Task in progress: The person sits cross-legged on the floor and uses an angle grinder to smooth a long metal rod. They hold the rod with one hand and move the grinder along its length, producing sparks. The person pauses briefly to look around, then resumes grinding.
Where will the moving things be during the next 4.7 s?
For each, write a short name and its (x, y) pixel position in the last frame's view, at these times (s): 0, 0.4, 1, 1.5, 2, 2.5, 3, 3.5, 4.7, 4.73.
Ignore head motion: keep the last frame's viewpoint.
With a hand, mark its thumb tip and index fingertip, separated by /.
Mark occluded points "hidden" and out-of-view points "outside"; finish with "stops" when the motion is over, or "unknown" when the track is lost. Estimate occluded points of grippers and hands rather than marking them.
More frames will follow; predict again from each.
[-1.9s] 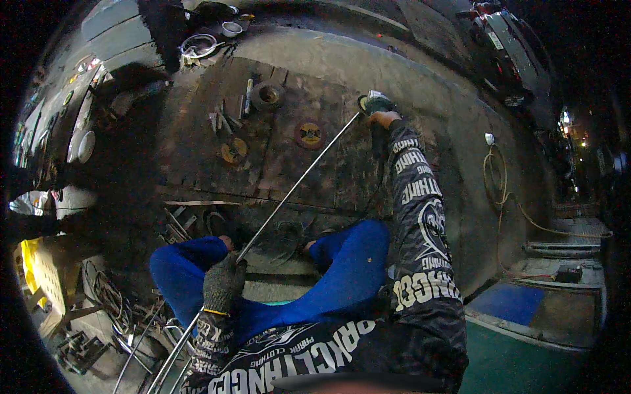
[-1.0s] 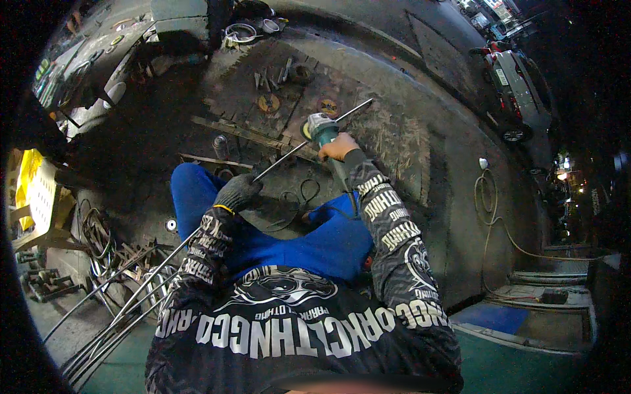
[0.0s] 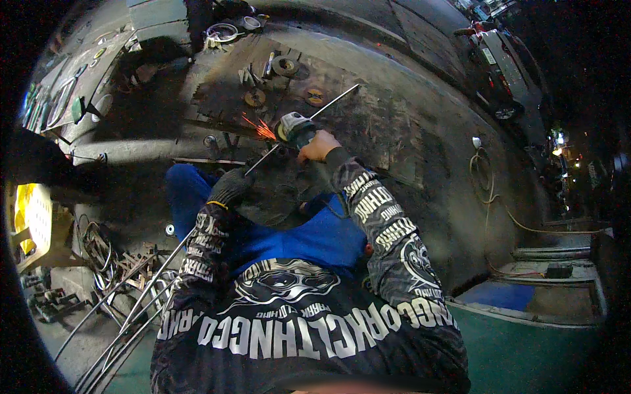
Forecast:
teal angle grinder: (306, 138) (341, 118) (380, 93) (374, 93) (333, 130) (302, 147) (355, 111) (381, 89) (341, 123) (339, 124)
left hand: (253, 175)/(248, 176) (254, 181)/(246, 185) (249, 188)/(244, 192) (250, 189)/(246, 192) (253, 189)/(249, 189) (252, 185)/(245, 187) (248, 186)/(243, 190) (248, 191)/(242, 195) (252, 189)/(247, 191) (251, 188)/(246, 189)
right hand: (299, 157)/(316, 141) (333, 134)/(350, 129) (373, 104)/(371, 106) (365, 107)/(366, 107) (327, 146)/(338, 139) (299, 169)/(314, 150) (347, 129)/(355, 125) (374, 99)/(370, 102) (335, 136)/(347, 132) (333, 139)/(344, 134)

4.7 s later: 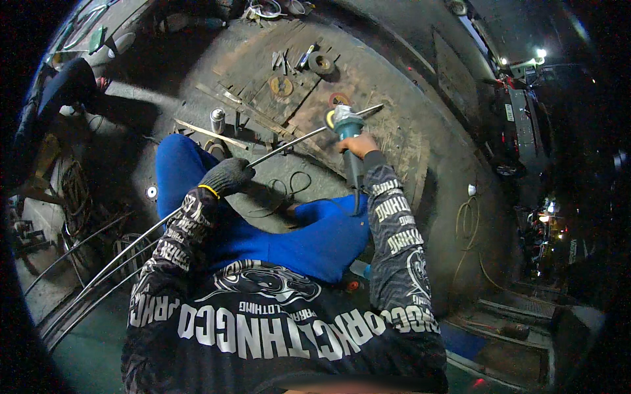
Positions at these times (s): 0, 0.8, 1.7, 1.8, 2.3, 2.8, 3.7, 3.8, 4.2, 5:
teal angle grinder: (350, 134) (304, 146) (385, 119) (391, 117) (395, 115) (366, 126) (322, 146) (333, 143) (373, 129) (399, 116)
right hand: (339, 147)/(351, 145) (298, 167)/(311, 155) (375, 135)/(374, 133) (383, 128)/(381, 128) (385, 123)/(387, 126) (354, 137)/(366, 138) (314, 166)/(330, 155) (323, 159)/(339, 152) (362, 141)/(374, 142) (391, 119)/(393, 125)

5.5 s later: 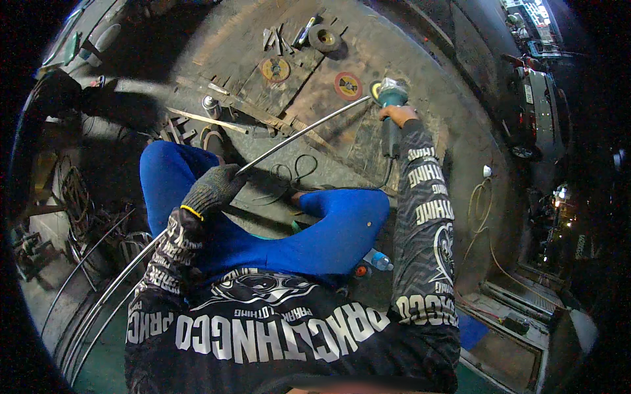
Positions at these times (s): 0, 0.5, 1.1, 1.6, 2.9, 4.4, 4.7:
teal angle grinder: (392, 103) (349, 130) (311, 140) (324, 136) (415, 93) (313, 138) (308, 139)
long metal rod: (257, 161) (258, 154) (259, 143) (256, 148) (260, 161) (258, 148) (258, 143)
left hand: (245, 177)/(239, 176) (245, 170)/(239, 172) (244, 164)/(239, 159) (243, 168)/(241, 166) (238, 185)/(233, 183) (246, 173)/(243, 166) (245, 166)/(243, 162)
right hand: (380, 114)/(390, 115) (336, 146)/(354, 136) (302, 164)/(320, 147) (315, 159)/(335, 143) (404, 102)/(403, 102) (305, 163)/(325, 145) (298, 163)/(316, 146)

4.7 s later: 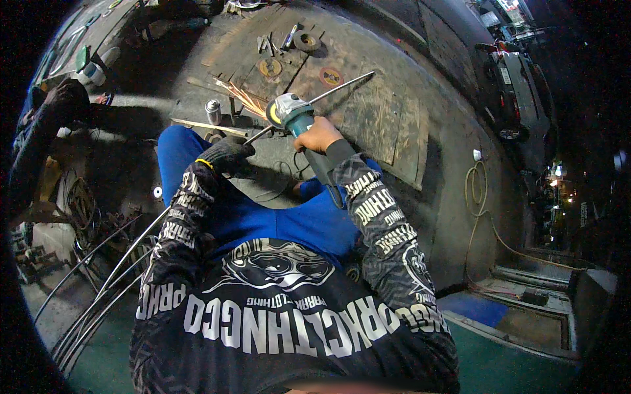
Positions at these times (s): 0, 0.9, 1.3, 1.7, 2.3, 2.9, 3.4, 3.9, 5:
teal angle grinder: (303, 125) (362, 108) (386, 95) (394, 82) (373, 98) (312, 122) (308, 124) (346, 103) (391, 82)
long metal rod: (258, 135) (262, 146) (264, 145) (263, 144) (259, 148) (259, 140) stops
left hand: (248, 156)/(246, 154) (250, 165)/(248, 162) (250, 162)/(245, 168) (249, 160)/(245, 163) (249, 164)/(248, 166) (251, 160)/(247, 160) stops
right hand: (296, 146)/(311, 132) (350, 122)/(361, 118) (377, 107)/(378, 104) (387, 88)/(387, 92) (365, 109)/(370, 109) (307, 142)/(322, 131) (300, 148)/(318, 130) (335, 120)/(348, 117) (382, 90)/(384, 92)

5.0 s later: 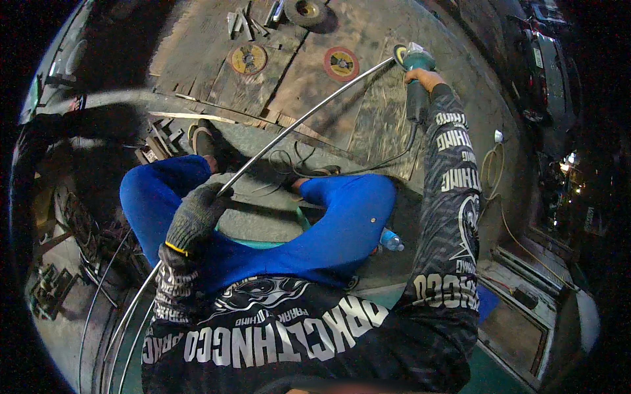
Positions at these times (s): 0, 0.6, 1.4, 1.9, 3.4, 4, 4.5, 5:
teal angle grinder: (418, 69) (374, 96) (305, 134) (307, 136) (425, 68) (382, 87) (395, 146) (400, 122)
long metal rod: (247, 165) (244, 163) (245, 143) (242, 152) (249, 171) (243, 159) (261, 142) (278, 133)
left hand: (228, 197)/(229, 190) (234, 190)/(235, 184) (233, 168)/(231, 163) (232, 170)/(229, 169) (227, 201)/(225, 192) (230, 187)/(228, 181) (240, 171)/(239, 171) (251, 175)/(256, 160)
right hand: (405, 79)/(407, 80) (359, 116)/(374, 112) (297, 165)/(317, 141) (299, 164)/(317, 141) (411, 75)/(412, 76) (376, 98)/(380, 101) (387, 151)/(383, 148) (398, 126)/(384, 123)

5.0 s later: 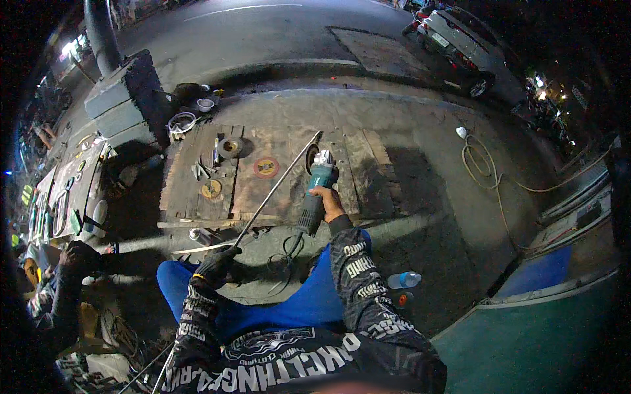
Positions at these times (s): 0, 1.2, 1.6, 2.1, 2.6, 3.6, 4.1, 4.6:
teal angle grinder: (318, 183) (294, 211) (279, 230) (283, 223) (317, 180) (327, 165) (282, 214) (278, 215)
long metal rod: (245, 231) (246, 249) (244, 249) (242, 252) stops
left hand: (238, 263)/(239, 254) (241, 269)/(238, 269) (242, 269)/(236, 269) (235, 267)/(231, 269) (229, 272)/(227, 270) (230, 275)/(226, 277) (230, 271)/(226, 272) (230, 269)/(226, 270)
right hand: (316, 187)/(311, 191) (291, 228)/(302, 214) (277, 249)/(289, 230) (281, 243)/(294, 224) (315, 197)/(320, 189) (323, 182)/(327, 179) (281, 234)/(294, 218) (280, 235)/(294, 219)

